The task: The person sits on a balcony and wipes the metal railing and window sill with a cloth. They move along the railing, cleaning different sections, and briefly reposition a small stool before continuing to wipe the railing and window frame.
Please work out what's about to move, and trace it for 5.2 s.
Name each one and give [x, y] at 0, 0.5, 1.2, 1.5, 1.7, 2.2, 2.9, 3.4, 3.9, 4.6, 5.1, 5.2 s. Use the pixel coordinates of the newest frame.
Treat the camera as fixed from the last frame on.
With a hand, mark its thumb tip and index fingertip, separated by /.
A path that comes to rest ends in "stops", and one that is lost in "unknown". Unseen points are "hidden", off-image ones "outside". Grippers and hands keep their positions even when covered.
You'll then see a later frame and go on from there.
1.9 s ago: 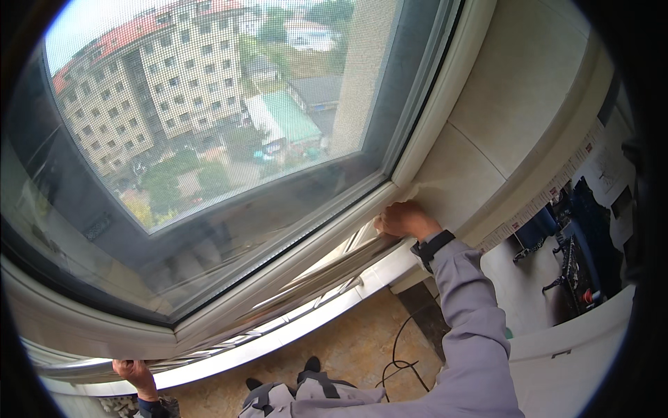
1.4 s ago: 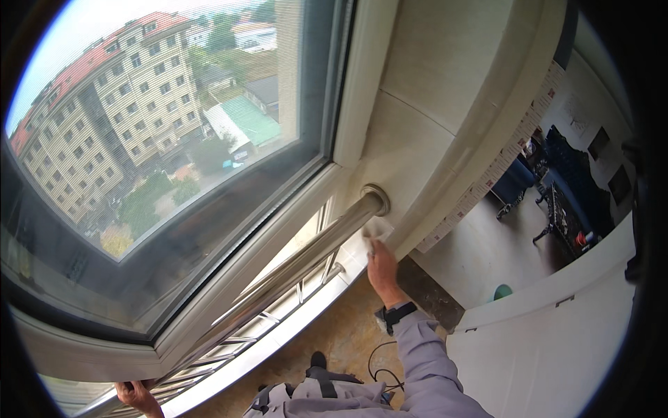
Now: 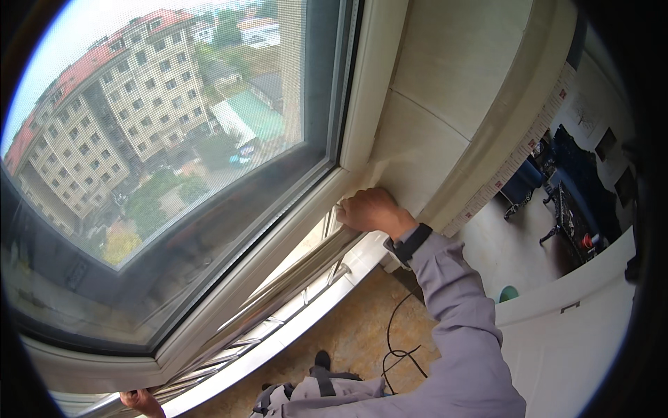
grayish-white cleaning cloth: [342, 209] [337, 213] [387, 266] [366, 217] [358, 210] [360, 231] [248, 350] [367, 238] [366, 214] [406, 206] [375, 249] [369, 257]
left hand: [129, 377]/[124, 372] [132, 376]/[125, 369] [125, 373]/[118, 365] [124, 370]/[115, 362] [126, 372]/[121, 367] [126, 372]/[124, 369] [134, 368]/[135, 368] [131, 371]/[129, 368] [127, 372]/[125, 370] [137, 373]/[133, 372] [143, 372]/[140, 370] [145, 372]/[142, 370]
right hand: [342, 213]/[354, 214] [333, 215]/[343, 217] [389, 257]/[384, 257] [385, 219]/[375, 215] [385, 216]/[372, 210] [375, 226]/[369, 217] [264, 347]/[261, 334] [386, 230]/[371, 219] [385, 209]/[367, 199] [399, 222]/[403, 211] [253, 298]/[258, 290] [221, 339]/[215, 327]

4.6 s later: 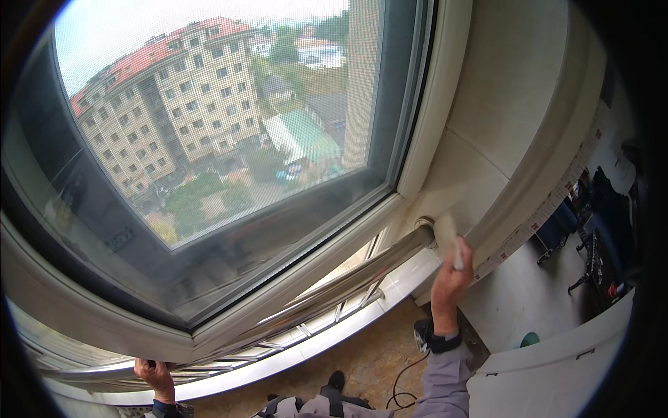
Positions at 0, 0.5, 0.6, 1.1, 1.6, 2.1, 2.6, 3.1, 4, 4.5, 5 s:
grayish-white cleaning cloth: [448, 236] [415, 272] [408, 279] [372, 313] [394, 259] [413, 277] [410, 240] [406, 240] [399, 239] [396, 236] [353, 285]
left hand: [155, 351]/[151, 348] [162, 350]/[160, 348] [164, 351]/[162, 348] [163, 350]/[163, 351] [157, 348]/[158, 347] [155, 350]/[156, 348] [158, 350]/[156, 348] [163, 350]/[162, 349] [153, 353]/[153, 352] [156, 356]/[154, 353] [166, 352]/[164, 350]
right hand: [440, 250]/[445, 240] [294, 302]/[300, 295] [253, 335]/[251, 322] [389, 317]/[385, 313] [384, 266]/[397, 260] [402, 293]/[413, 273] [365, 245]/[378, 254] [228, 361]/[215, 348] [400, 235]/[397, 230] [395, 237]/[400, 237] [284, 305]/[285, 293]

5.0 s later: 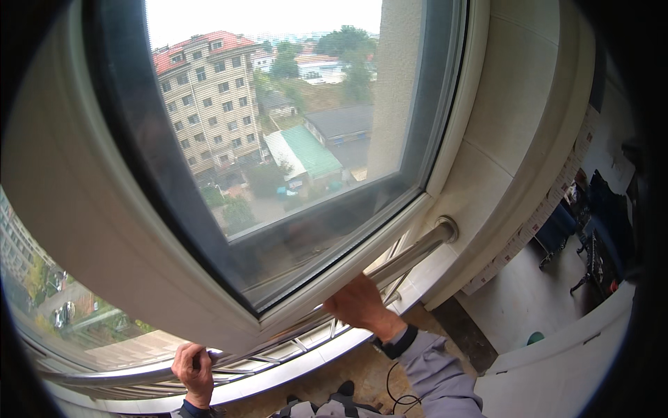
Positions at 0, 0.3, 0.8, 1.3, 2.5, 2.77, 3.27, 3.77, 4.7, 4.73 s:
grayish-white cleaning cloth: [386, 276] [358, 309] [292, 373] [298, 369] [421, 242] hidden hidden hidden [436, 233] [435, 232]
left hand: [202, 351]/[201, 348] [206, 350]/[205, 348] [278, 390]/[286, 372] [300, 377]/[309, 370] [188, 353]/[190, 352] [189, 354]/[191, 350] [194, 356]/[195, 351] [197, 354]/[199, 352] [192, 358]/[195, 354] [192, 358]/[195, 354]
right hand: [328, 295]/[328, 284] [275, 340]/[262, 325] [313, 365]/[299, 352] [307, 396]/[293, 372] [416, 236]/[423, 240] [411, 242]/[419, 246] [372, 263]/[380, 261] [294, 310]/[296, 289] [438, 243]/[441, 229] [434, 242]/[436, 230]

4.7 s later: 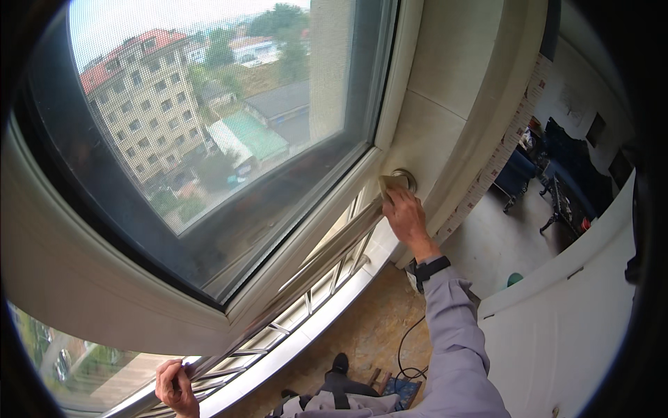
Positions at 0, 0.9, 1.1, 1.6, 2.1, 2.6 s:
grayish-white cleaning cloth: [391, 187] [337, 237] [337, 246] [334, 280] [385, 192] [376, 228]
right hand: [392, 197]/[393, 185] [329, 234]/[337, 234] [291, 273]/[288, 263] [349, 286]/[344, 273] [413, 190]/[400, 182] [381, 221]/[379, 212]

